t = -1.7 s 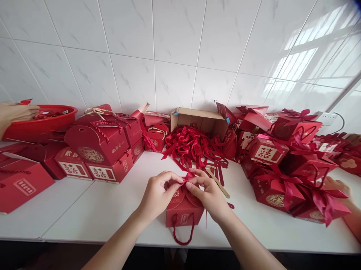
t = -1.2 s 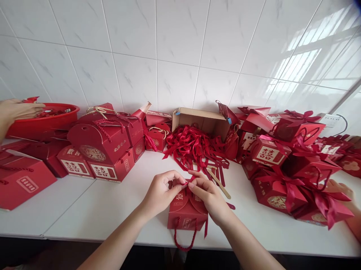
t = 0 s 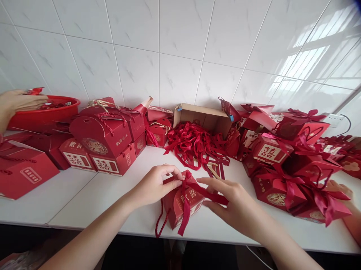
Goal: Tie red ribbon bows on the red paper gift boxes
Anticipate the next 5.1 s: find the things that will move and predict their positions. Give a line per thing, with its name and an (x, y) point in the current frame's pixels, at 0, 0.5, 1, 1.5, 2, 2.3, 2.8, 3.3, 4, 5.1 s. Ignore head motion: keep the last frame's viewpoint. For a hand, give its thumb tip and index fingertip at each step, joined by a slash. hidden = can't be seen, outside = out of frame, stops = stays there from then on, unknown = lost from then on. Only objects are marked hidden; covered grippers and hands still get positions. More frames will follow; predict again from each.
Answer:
red satin ribbon: (187, 184) (187, 183) (184, 183) (184, 190) (183, 192) (183, 194) (182, 194) (184, 191) (188, 190) (188, 188)
left hand: (181, 181)/(182, 182) (182, 179)/(186, 182) (178, 176)/(180, 179) (175, 187)/(180, 187) (178, 189)/(178, 190) (183, 195)/(177, 191) (179, 185)/(172, 187) (184, 183)/(173, 189) (188, 190)/(181, 192) (187, 189)/(173, 191)
right hand: (202, 198)/(194, 181) (192, 177)/(184, 178) (195, 187)/(180, 193) (194, 193)/(178, 199) (195, 197)/(177, 201) (193, 201)/(175, 202) (192, 201)/(175, 201) (196, 194)/(182, 202) (198, 179)/(203, 175) (195, 176)/(192, 183)

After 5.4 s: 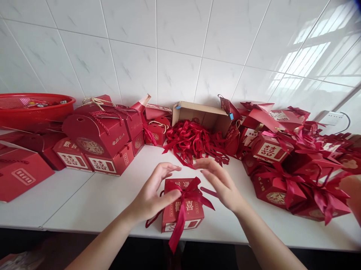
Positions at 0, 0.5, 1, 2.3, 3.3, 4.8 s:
red gift box with gold characters on the lid: (183, 206) (199, 188) (285, 166) (276, 164) stops
red satin ribbon: (186, 194) (206, 173) (296, 148) (297, 148) (297, 148) hidden
red gift box with a plain lid: (96, 133) (96, 133) (96, 133) (138, 156) (168, 182) (189, 161)
dark red flat handle strip: (213, 194) (213, 194) (213, 194) (217, 203) (223, 202) (223, 202)
left hand: (178, 187)/(175, 172) (157, 184)/(152, 184) (156, 188)/(152, 185) (139, 181)/(104, 129) (160, 174)/(164, 173) unknown
right hand: (201, 174)/(193, 167) (212, 176)/(209, 178) (301, 149)/(299, 151) (213, 198)/(212, 201) (229, 112)/(231, 108) (207, 160)/(212, 172)

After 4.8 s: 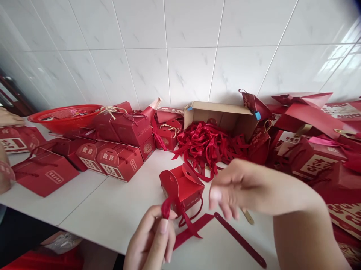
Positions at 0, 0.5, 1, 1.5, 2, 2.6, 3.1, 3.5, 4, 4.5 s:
red gift box with a plain lid: (182, 189) (182, 189) (182, 189) (183, 194) (182, 199) (180, 197) (182, 201) (184, 209) (191, 212) (193, 206)
red satin ribbon: hidden (188, 189) (230, 196) (220, 213) (217, 220) (197, 205) (220, 210) (193, 209) (197, 216) (168, 195)
right hand: (206, 193)/(217, 208) (188, 160)/(188, 170) (230, 131)/(230, 138) (192, 174)/(189, 170) (186, 176)/(187, 172) (184, 165)/(182, 171) (231, 157)/(235, 166) (175, 186)/(182, 197) (173, 183)/(173, 190) (211, 196)/(208, 187)

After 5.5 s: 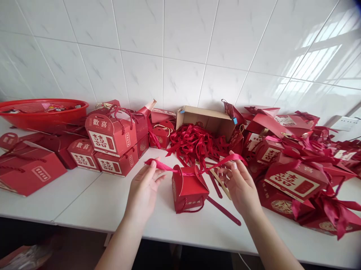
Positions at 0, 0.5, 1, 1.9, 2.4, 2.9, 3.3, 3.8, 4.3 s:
red gift box with a plain lid: (190, 190) (190, 190) (190, 190) (190, 190) (190, 190) (186, 190) (188, 191) (191, 198) (190, 197)
red satin ribbon: (192, 172) (192, 171) (193, 170) (205, 148) (196, 154) (188, 177) (189, 179) (193, 185) (195, 185)
left hand: (155, 161)/(159, 159) (139, 150)/(139, 148) (170, 128)/(172, 125) (212, 146)/(209, 156) (194, 144)/(198, 139) (134, 169)/(143, 157) (174, 174)/(169, 171) (188, 181)/(173, 188) (190, 184)/(180, 186)
right hand: (234, 163)/(230, 155) (239, 151)/(236, 154) (226, 137)/(223, 140) (208, 151)/(200, 146) (211, 154)/(195, 154) (248, 178)/(244, 184) (217, 173)/(213, 171) (204, 187)/(217, 196) (207, 186)/(217, 193)

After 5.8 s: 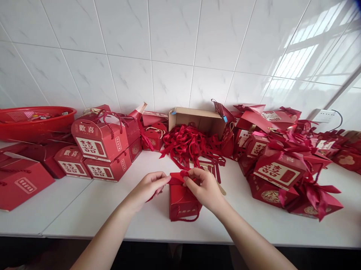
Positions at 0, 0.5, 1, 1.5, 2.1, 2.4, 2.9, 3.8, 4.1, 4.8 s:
red gift box with a plain lid: (184, 199) (184, 199) (183, 197) (181, 198) (180, 199) (181, 204) (181, 205) (180, 210) stops
red satin ribbon: (180, 178) (180, 178) (184, 169) (184, 173) (182, 176) (180, 179) (185, 177) (187, 194) (186, 192) (186, 197)
left hand: (174, 178)/(165, 189) (170, 180)/(165, 184) (188, 157)/(183, 157) (178, 179)/(176, 181) (177, 181)/(170, 188) (177, 178)/(172, 185) (177, 187)/(182, 183) (179, 190)/(184, 191) (174, 189)/(182, 189) (176, 199)/(175, 197)
right hand: (185, 177)/(186, 183) (184, 179)/(185, 182) (184, 176)/(184, 189) (184, 175)/(188, 174) (185, 182)/(182, 183) (181, 183)/(179, 188) (180, 185)/(178, 187) (185, 182)/(184, 176) (194, 185)/(180, 192) (194, 196)/(182, 204)

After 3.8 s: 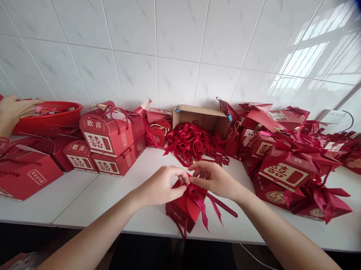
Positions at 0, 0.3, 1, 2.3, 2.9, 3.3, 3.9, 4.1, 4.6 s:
red gift box with a plain lid: (185, 206) (185, 204) (185, 205) (192, 208) (189, 212) (190, 212) (191, 208) stops
red satin ribbon: (192, 191) (191, 189) (191, 193) (197, 191) (195, 198) (195, 195) stops
left hand: (184, 186)/(189, 187) (179, 185)/(186, 186) (181, 195)/(180, 194) (196, 187)/(180, 192) (200, 191)/(192, 195) (197, 195)/(192, 197) (195, 194)/(175, 196) (194, 193)/(182, 196) (193, 191)/(175, 193)
right hand: (190, 179)/(188, 173) (199, 182)/(186, 188) (198, 193)/(186, 200) (204, 177)/(217, 179) (196, 199)/(201, 197) (196, 190)/(200, 197) (200, 188)/(207, 196) (200, 189)/(202, 196) (195, 188)/(200, 193)

